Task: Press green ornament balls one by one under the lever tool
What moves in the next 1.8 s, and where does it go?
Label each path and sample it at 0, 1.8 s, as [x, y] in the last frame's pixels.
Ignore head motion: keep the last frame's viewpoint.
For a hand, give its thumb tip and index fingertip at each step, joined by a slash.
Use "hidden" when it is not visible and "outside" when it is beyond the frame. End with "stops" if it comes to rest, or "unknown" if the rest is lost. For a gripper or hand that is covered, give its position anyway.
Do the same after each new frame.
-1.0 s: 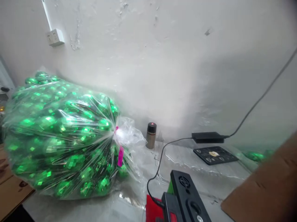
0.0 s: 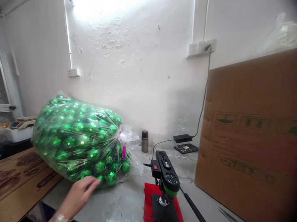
left hand: [98, 183]/[98, 186] [80, 165]/[63, 161]

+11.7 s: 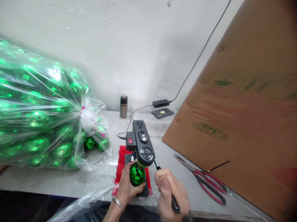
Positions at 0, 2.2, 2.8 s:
green faceted ornament ball: [137, 174] hidden outside
green faceted ornament ball: hidden [103, 140] [100, 162]
black-handled press lever: [166, 186] [164, 179] [165, 179]
left hand: [141, 182]/[133, 163] [108, 141]/[103, 137] [95, 159]/[96, 154]
right hand: [162, 177]/[156, 191] [159, 176]/[157, 190] [160, 171]/[159, 188]

